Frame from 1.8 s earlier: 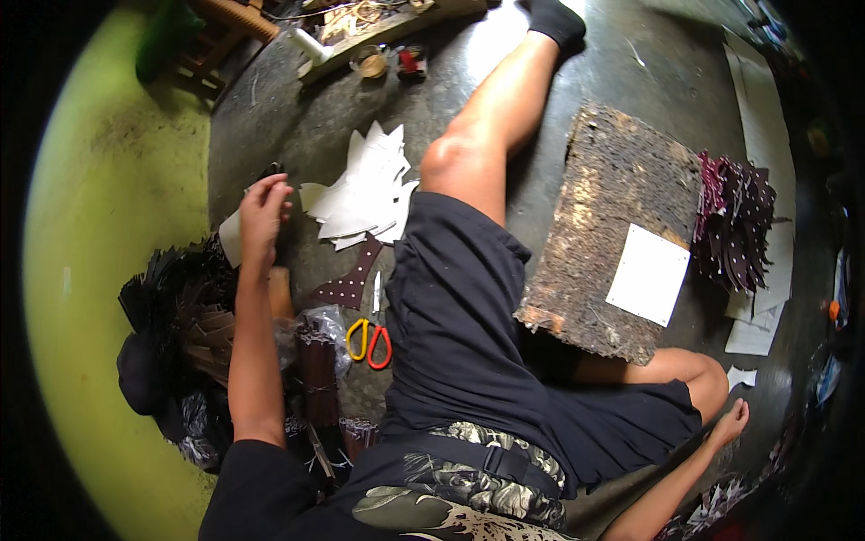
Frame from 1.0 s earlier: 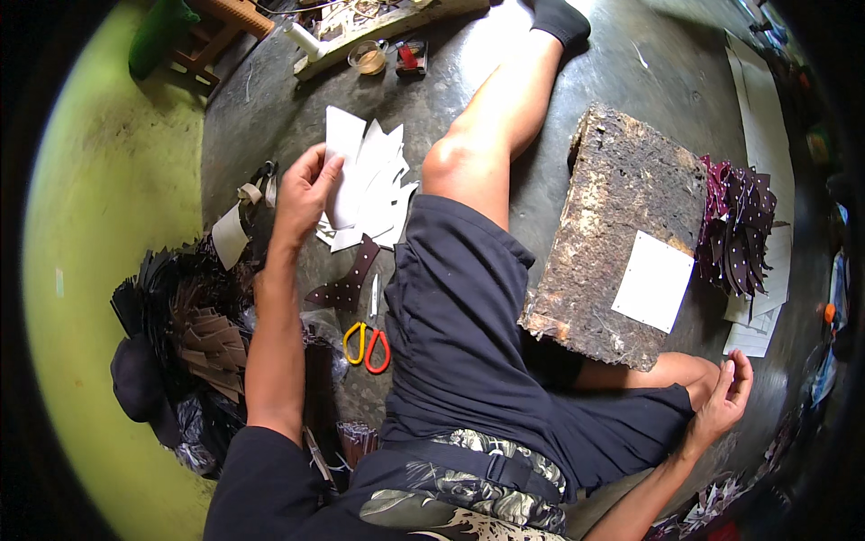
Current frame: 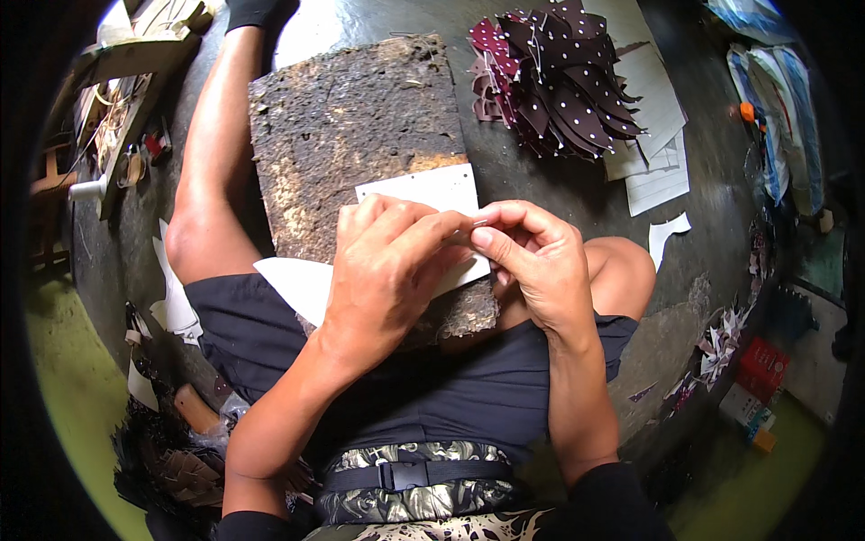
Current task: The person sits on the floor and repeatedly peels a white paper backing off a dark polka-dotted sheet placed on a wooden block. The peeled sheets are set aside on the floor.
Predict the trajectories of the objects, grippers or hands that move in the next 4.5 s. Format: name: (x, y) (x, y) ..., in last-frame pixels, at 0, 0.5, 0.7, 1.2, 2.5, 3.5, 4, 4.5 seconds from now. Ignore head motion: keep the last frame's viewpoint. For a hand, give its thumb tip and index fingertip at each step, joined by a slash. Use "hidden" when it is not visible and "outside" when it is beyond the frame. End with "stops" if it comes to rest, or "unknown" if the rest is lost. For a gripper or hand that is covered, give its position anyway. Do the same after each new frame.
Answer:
white-backed polka-dot piece: (314, 284) (314, 280) (314, 270) (315, 266) (469, 262) (462, 274) (476, 264) (476, 269)
left hand: (462, 254)/(467, 227) (449, 260)/(462, 232) (448, 262)/(463, 230) (445, 267)/(465, 233) (446, 267)/(453, 239) (440, 272)/(456, 241) stops
right hand: (475, 234)/(471, 222) (475, 213)/(471, 219) (479, 217)/(475, 215) (476, 217)/(470, 223) (480, 203)/(465, 222) (482, 187)/(476, 211) (553, 185)/(512, 189) (484, 209)/(527, 177)

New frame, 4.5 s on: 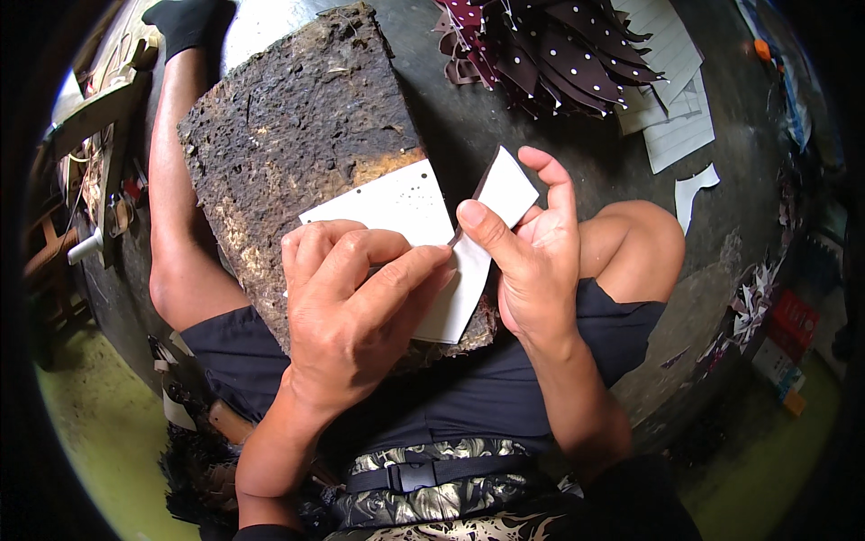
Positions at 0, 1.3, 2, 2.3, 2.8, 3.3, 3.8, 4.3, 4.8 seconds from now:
white-backed polka-dot piece: (464, 277) (473, 284) (479, 284) (481, 280) (483, 273) (471, 285) (474, 285) (479, 285) (485, 281)
left hand: (429, 279)/(436, 254) (426, 283)/(440, 250) (432, 275)/(432, 247) (433, 274)/(433, 243) (436, 270)/(437, 239) stops
right hand: (465, 204)/(519, 149) (443, 228)/(500, 142) (453, 228)/(479, 183) (462, 223)/(488, 192) (473, 215)/(485, 205) (449, 230)/(456, 230) (453, 225)/(458, 237) (455, 225)/(453, 237) (466, 221)/(461, 236)

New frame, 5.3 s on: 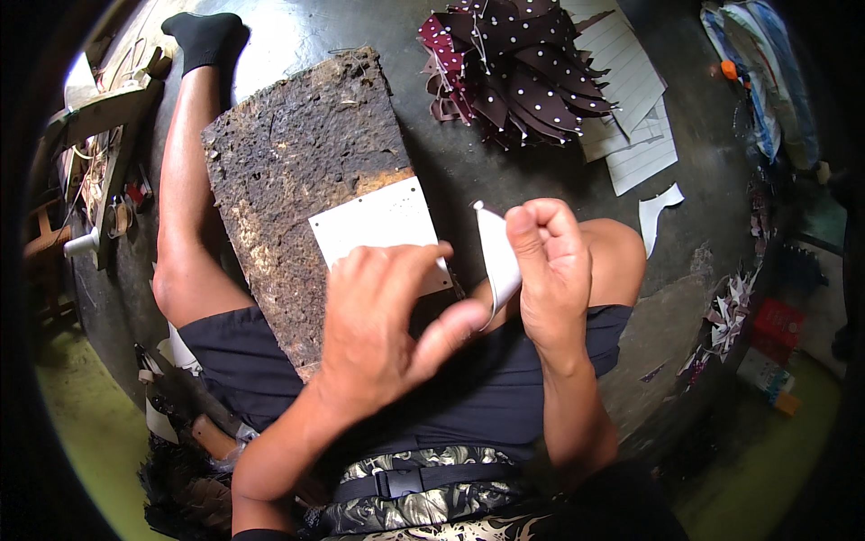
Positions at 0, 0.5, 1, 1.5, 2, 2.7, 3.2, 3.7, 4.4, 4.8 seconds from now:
white-backed polka-dot piece: (499, 260) (459, 380) (451, 287) (451, 288) (444, 288) (448, 265) (450, 257) (448, 256) (454, 256) (528, 201)
left hand: (474, 316)/(446, 254) (420, 345)/(411, 306) (420, 266)/(420, 243) (421, 271)/(426, 243) (421, 267)/(422, 243) (417, 275)/(420, 253) (416, 277)/(420, 257) (414, 281)/(424, 260) (410, 288)/(429, 259) (433, 282)/(448, 253)
right hand: (516, 211)/(512, 222) (512, 278)/(518, 224) (442, 226)/(439, 229) (437, 219)/(437, 229) (432, 211)/(437, 225) (440, 196)/(444, 213) (443, 188)/(449, 202) (454, 179)/(461, 193) (468, 176)/(477, 187) (558, 157)/(555, 170)

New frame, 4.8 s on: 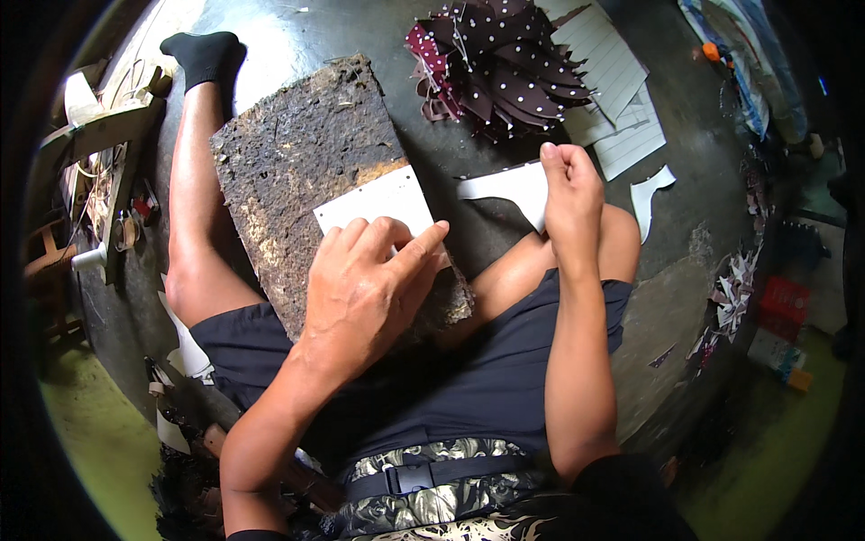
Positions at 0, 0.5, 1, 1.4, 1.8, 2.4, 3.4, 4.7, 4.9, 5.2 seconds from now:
white-backed polka-dot piece: (520, 189) (680, 78) hidden hidden hidden hidden hidden hidden hidden hidden
white-backed polka-dot piece: hidden hidden hidden (190, 323) (200, 312) (180, 338) (291, 292) (436, 251) stops
left hand: (432, 265)/(445, 236) outside (223, 412)/(215, 378) (177, 331)/(170, 324) (204, 305)/(188, 305) (177, 325)/(178, 313) (418, 252)/(421, 222) (414, 259)/(414, 230) stops
right hand: (545, 145)/(543, 158) (740, 81)/(726, 82) (455, 184)/(466, 164) (518, 206)/(519, 193) (519, 208)/(520, 195) (508, 208)/(506, 185) (435, 212)/(432, 210) (435, 192)/(427, 214) (435, 191)/(431, 212) (436, 187)/(433, 208)

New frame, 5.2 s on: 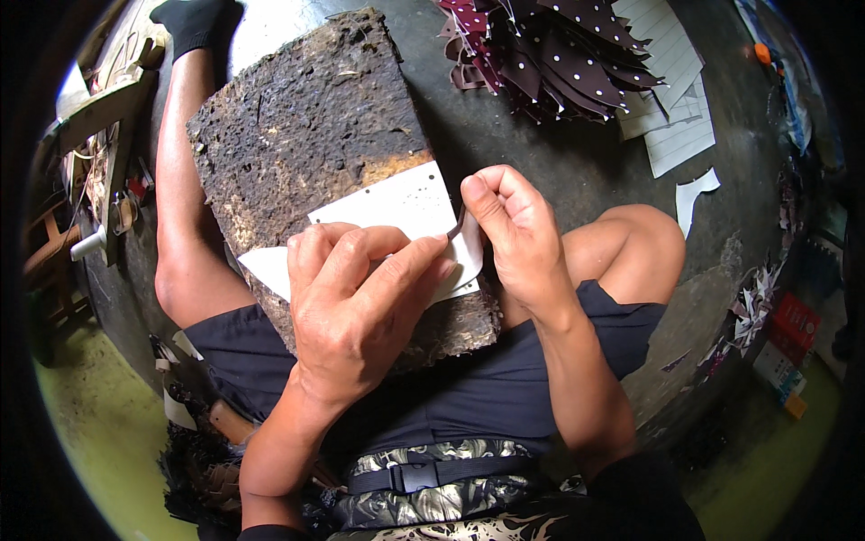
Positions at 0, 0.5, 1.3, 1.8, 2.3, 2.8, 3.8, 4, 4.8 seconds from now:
white-backed polka-dot piece: (459, 261) (454, 275) (467, 272) (475, 274) (480, 284) (486, 270) (482, 292) stops
right hand: (465, 178)/(459, 200) (469, 167)/(466, 190) (494, 203)/(533, 154) (465, 204)/(521, 144) (458, 221)/(507, 153) (490, 200)/(509, 182) (457, 234)/(460, 245) (458, 236)/(457, 243) (465, 230)/(460, 239)

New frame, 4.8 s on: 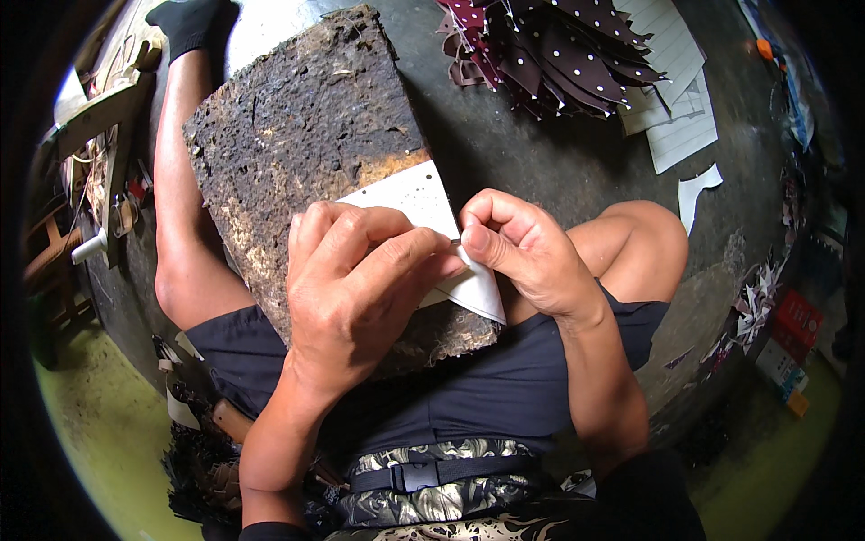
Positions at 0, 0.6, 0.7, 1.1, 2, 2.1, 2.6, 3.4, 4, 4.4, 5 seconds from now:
white-backed polka-dot piece: (477, 288) (477, 285) (479, 284) (481, 285) (487, 286) (490, 287) (489, 290) (506, 278) (499, 319) (464, 305) (477, 281)
left hand: (444, 264)/(434, 244) (441, 262)/(433, 242) (443, 261)/(436, 240) (445, 261)/(436, 242) (446, 260)/(436, 239) (450, 262)/(440, 240) (449, 265)/(439, 241) (430, 268)/(439, 237) (419, 350)/(425, 324) (414, 270)/(412, 251) (434, 250)/(439, 222)
right hand: (464, 229)/(459, 238) (468, 229)/(460, 240) (468, 225)/(461, 239) (470, 224)/(460, 239) (465, 229)/(460, 240) (470, 227)/(462, 239) (462, 231)/(462, 240) (515, 259)/(507, 259) (578, 320)/(563, 250) (466, 254)/(466, 234) (463, 199)/(454, 201)

